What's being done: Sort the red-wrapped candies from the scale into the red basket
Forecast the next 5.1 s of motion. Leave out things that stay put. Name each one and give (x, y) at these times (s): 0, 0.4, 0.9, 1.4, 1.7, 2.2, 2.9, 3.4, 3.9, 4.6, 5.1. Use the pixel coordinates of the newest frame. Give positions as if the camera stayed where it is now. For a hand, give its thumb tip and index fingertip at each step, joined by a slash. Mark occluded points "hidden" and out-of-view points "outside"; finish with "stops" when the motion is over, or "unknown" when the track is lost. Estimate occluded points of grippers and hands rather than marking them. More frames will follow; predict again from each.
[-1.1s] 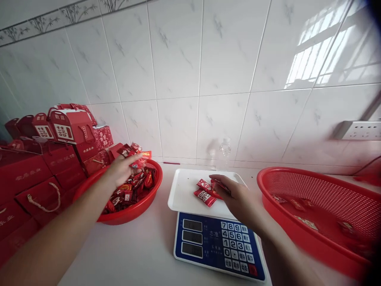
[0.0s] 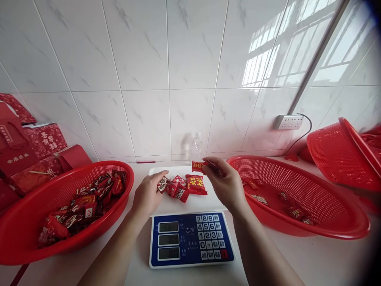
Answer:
large red packet with gold lettering: (196, 184) (196, 184) (196, 184) (195, 183) (204, 171) (184, 179) (158, 166) (147, 161) (150, 162) stops
small orange-red candy: (198, 167) (195, 171) (197, 200) stops
slim dark maroon candy: hidden (134, 175) (132, 178) (141, 177) (146, 175) (159, 182) (204, 169) (195, 184) hidden hidden hidden
shiny red candy with dark emblem: hidden (155, 182) (154, 182) (160, 187) (164, 187) (176, 201) (170, 194) (153, 185) (156, 186) stops
left hand: (164, 184)/(168, 170) (155, 167)/(156, 165) (154, 168)/(155, 165) (159, 171)/(161, 168) (161, 171)/(166, 168) (174, 179)/(183, 176) (169, 177)/(170, 168) (147, 165)/(149, 159) (152, 167)/(153, 162) stops
right hand: (203, 166)/(202, 161) (201, 170)/(197, 165) (204, 177)/(198, 173) (205, 189)/(203, 188) (211, 172)/(206, 169) (185, 192)/(177, 192) (209, 168)/(209, 164) (198, 176)/(193, 169) (188, 186)/(178, 181) (185, 196)/(170, 193) (188, 189)/(173, 180)

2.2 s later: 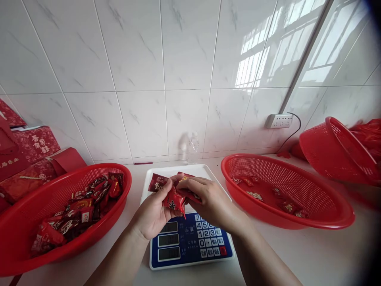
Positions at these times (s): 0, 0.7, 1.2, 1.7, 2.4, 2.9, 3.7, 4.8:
large red packet with gold lettering: (183, 180) (157, 167) (146, 163) (148, 164) (148, 163) (149, 163) (173, 179) (178, 195)
slim dark maroon candy: (158, 183) (202, 168) (193, 184) hidden hidden hidden hidden hidden
shiny red candy with dark emblem: (175, 202) (169, 194) (152, 187) (155, 188) (156, 189) (156, 189) (174, 221) (168, 181)
left hand: (173, 179)/(182, 176) (167, 178)/(168, 169) (146, 167)/(147, 160) (151, 168)/(152, 164) (149, 169)/(153, 165) (149, 169)/(152, 165) (172, 192)/(158, 158) (153, 177)/(156, 166)
right hand: (183, 192)/(176, 193) (207, 168)/(207, 163) (196, 176)/(190, 169) (186, 186)/(177, 182) (184, 196)/(168, 194) (187, 189)/(171, 181) unknown

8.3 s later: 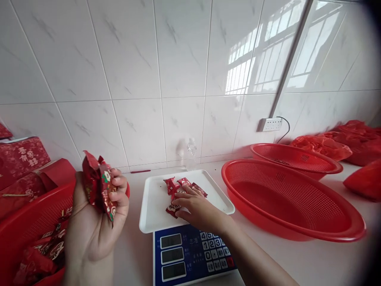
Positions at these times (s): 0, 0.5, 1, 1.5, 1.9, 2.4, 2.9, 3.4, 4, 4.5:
large red packet with gold lettering: (94, 183) (70, 184) (55, 186) (47, 189) (49, 187) (59, 193) (71, 192) (81, 192) (88, 190) (98, 192)
small orange-red candy: (199, 207) (199, 207) (199, 207) (199, 207) (195, 206) (222, 181) hidden hidden hidden hidden
slim dark maroon candy: (199, 190) (199, 190) (199, 190) (199, 190) (199, 190) (199, 190) (195, 193) (222, 192) (256, 192) (256, 192)
red candy with white print: (184, 183) (184, 183) (184, 183) (184, 183) (184, 183) (184, 183) (184, 183) (184, 183) (183, 185) (213, 177)
maroon packet with flower print: (108, 191) (92, 201) (82, 207) (77, 214) (80, 213) (87, 221) (96, 218) (104, 214) (109, 212) (117, 210)
left hand: (84, 174)/(104, 164) (58, 178)/(83, 162) (43, 183)/(77, 165) (37, 190)/(79, 167) (37, 192)/(75, 166) (44, 194)/(84, 169) (60, 187)/(91, 173) (69, 184)/(96, 173) (75, 188)/(98, 173) (82, 184)/(106, 172)
right hand: (176, 213)/(170, 209) (173, 189)/(165, 183) (181, 182)/(177, 176) (199, 202)/(191, 191) (195, 206)/(197, 205) (225, 181)/(224, 181) (195, 195)/(194, 190) (223, 178)/(215, 175) (184, 186)/(180, 178) (214, 175)/(205, 169)

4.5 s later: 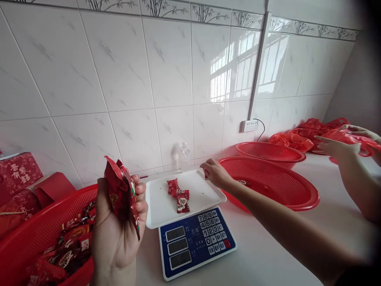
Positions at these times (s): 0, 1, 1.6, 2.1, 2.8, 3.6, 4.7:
large red packet with gold lettering: (116, 189) (124, 190) (126, 189) (129, 189) (133, 191) (135, 192) (143, 192)
red candy with white label: (182, 193) (183, 191) (193, 180) (226, 162) (249, 190) stops
red candy with white print: (206, 172) (256, 194) stops
small puffy red candy: (173, 187) (173, 187) (173, 187) (173, 187) (173, 187) (173, 187) (202, 169)
maroon packet with flower print: (133, 203) (141, 209) (142, 208) (145, 208) (147, 212) (149, 215) (155, 212)
dark red candy with round cream logo: (183, 204) (183, 204) (193, 190) (192, 190) (191, 192) hidden hidden
left hand: (101, 184)/(123, 172) (110, 186)/(128, 173) (112, 185)/(131, 173) (117, 182)/(134, 173) (122, 184)/(138, 174) (121, 183)/(140, 174) (128, 184)/(143, 173)
right hand: (207, 172)/(199, 168) (184, 194)/(179, 189) (191, 177)/(192, 176) (227, 161)/(224, 161) (188, 199)/(180, 194) (234, 173)/(229, 173) (206, 171)/(199, 172)

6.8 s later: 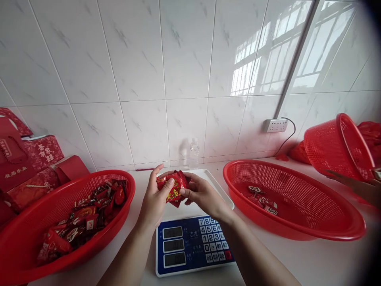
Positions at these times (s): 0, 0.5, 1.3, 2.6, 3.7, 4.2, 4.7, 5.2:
large red packet with gold lettering: (173, 188) (176, 184) (165, 177) (226, 171) (225, 172) (224, 173) stops
maroon packet with flower print: hidden (190, 191) (179, 189) stops
handful of red patterned candies: hidden hidden hidden hidden hidden hidden (101, 223) (79, 198)
left hand: (172, 176)/(164, 165) (177, 180)/(175, 172) (164, 172)/(158, 166) (117, 217)/(117, 212) (91, 236)/(94, 225) unknown
right hand: (178, 189)/(176, 175) (188, 175)/(186, 178) (187, 191)/(180, 183) (226, 156)/(223, 162) (228, 156)/(224, 163) (226, 157)/(222, 163) (225, 157)/(221, 164) (223, 157)/(220, 164)

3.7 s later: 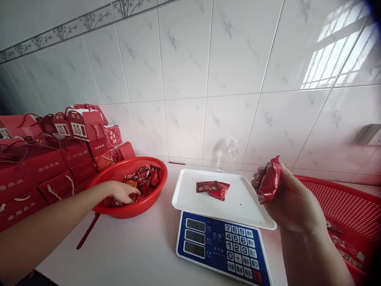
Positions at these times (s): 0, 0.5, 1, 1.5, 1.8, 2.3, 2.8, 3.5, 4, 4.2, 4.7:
large red packet with gold lettering: (269, 180) (266, 180) (264, 181) (262, 180) (246, 183) (208, 213) (250, 220) (236, 206) (241, 201) (268, 205) (203, 224)
handful of red patterned candies: hidden hidden (141, 194) (130, 171) (134, 162) (189, 183) (181, 181) (194, 190) (187, 182) stops
red candy with pale label: hidden hidden hidden hidden hidden (198, 187) (221, 198) (221, 199) (222, 199) (222, 199) hidden
dark red candy with round cream logo: hidden hidden hidden hidden hidden (204, 170) (196, 169) (217, 186) (206, 197) (206, 197) hidden
right hand: (276, 162)/(268, 169) (274, 163)/(266, 169) (271, 162)/(264, 170) (268, 161)/(263, 170) (253, 165)/(252, 171) (201, 191)/(196, 182) (227, 194)/(233, 202) (224, 180)/(223, 182) (236, 177)/(231, 177) (262, 168)/(256, 173) (191, 201)/(191, 200)

